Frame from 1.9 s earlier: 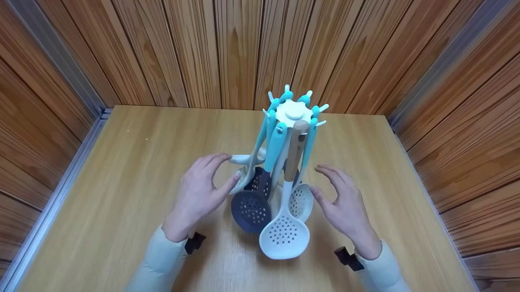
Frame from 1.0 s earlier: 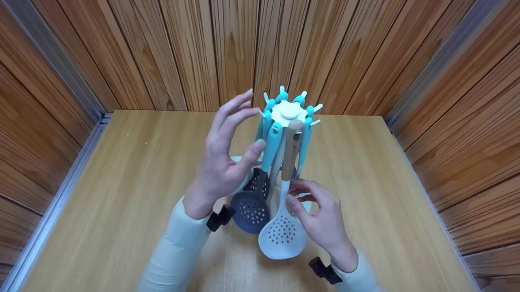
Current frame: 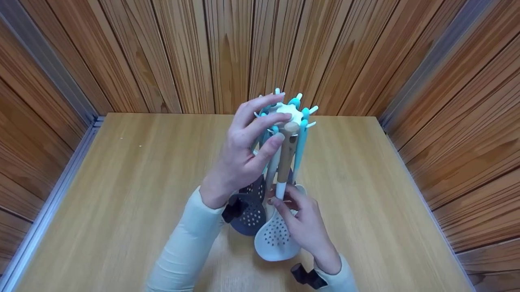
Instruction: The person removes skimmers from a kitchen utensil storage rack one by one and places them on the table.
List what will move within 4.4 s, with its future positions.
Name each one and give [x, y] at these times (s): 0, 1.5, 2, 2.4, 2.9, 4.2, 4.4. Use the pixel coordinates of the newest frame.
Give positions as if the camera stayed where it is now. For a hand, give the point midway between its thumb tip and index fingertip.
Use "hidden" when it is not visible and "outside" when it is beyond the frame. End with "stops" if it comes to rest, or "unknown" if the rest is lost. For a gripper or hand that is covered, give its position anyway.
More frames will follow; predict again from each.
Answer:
white skimmer with wooden handle: [279, 195] [280, 196] [281, 195] [287, 195] [299, 194] [322, 195] [322, 196]
right hand: [275, 194] [276, 193] [277, 196] [281, 193] [295, 191] [320, 192] [320, 192]

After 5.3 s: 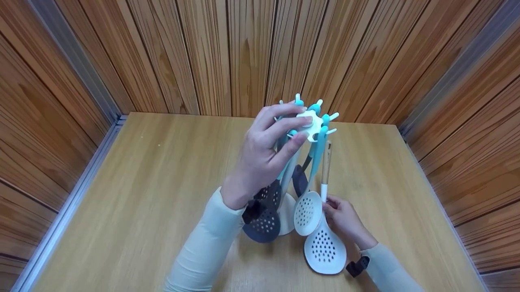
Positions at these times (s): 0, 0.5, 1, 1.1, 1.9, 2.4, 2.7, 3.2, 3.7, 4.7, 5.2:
white skimmer with wooden handle: [323, 208] [321, 212] [322, 217] [323, 216] [324, 221] [324, 222] [323, 216] [320, 188] stops
white skimmer with teal handle: [312, 179] [312, 179] [312, 179] [312, 179] [312, 179] [313, 187] [308, 187] [298, 188] [292, 189] stops
black skimmer with teal handle: [305, 165] [305, 165] [305, 165] [305, 165] [305, 165] [308, 169] [303, 176] [305, 179] [301, 174] stops
left hand: [311, 130] [312, 130] [311, 130] [312, 129] [311, 129] [308, 128] [304, 126] [295, 125] [288, 124] stops
right hand: [324, 201] [319, 203] [321, 205] [321, 205] [324, 205] [323, 205] [324, 204] [323, 205] [324, 206] [307, 196] [292, 193]

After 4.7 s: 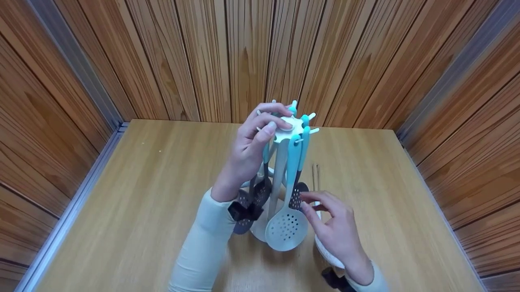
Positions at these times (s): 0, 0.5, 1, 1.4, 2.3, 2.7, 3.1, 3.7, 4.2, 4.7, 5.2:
white skimmer with teal handle: [289, 192] [289, 193] [289, 192] [290, 194] [297, 198] [308, 200] [323, 198] [340, 198] [353, 200] [354, 203] [350, 211]
right hand: [305, 199] [290, 196] [287, 194] [289, 194] [295, 199] [307, 200] [322, 197] [341, 193] [353, 194] [355, 194] [349, 203]

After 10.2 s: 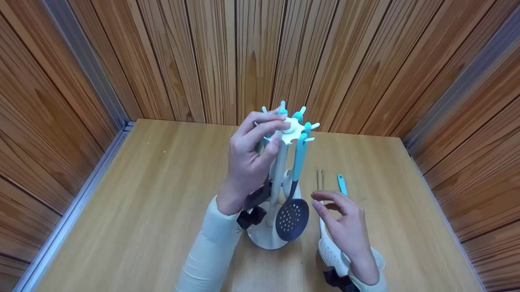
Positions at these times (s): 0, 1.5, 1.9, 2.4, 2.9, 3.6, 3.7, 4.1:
black skimmer with teal handle: [293, 187] [279, 188] [283, 189] [287, 190] [289, 193] [297, 194] [302, 195] [321, 197]
left hand: [287, 132] [278, 126] stops
right hand: [318, 197] [278, 192] [281, 194] [285, 196] [288, 199] [295, 201] [299, 202] [321, 202]

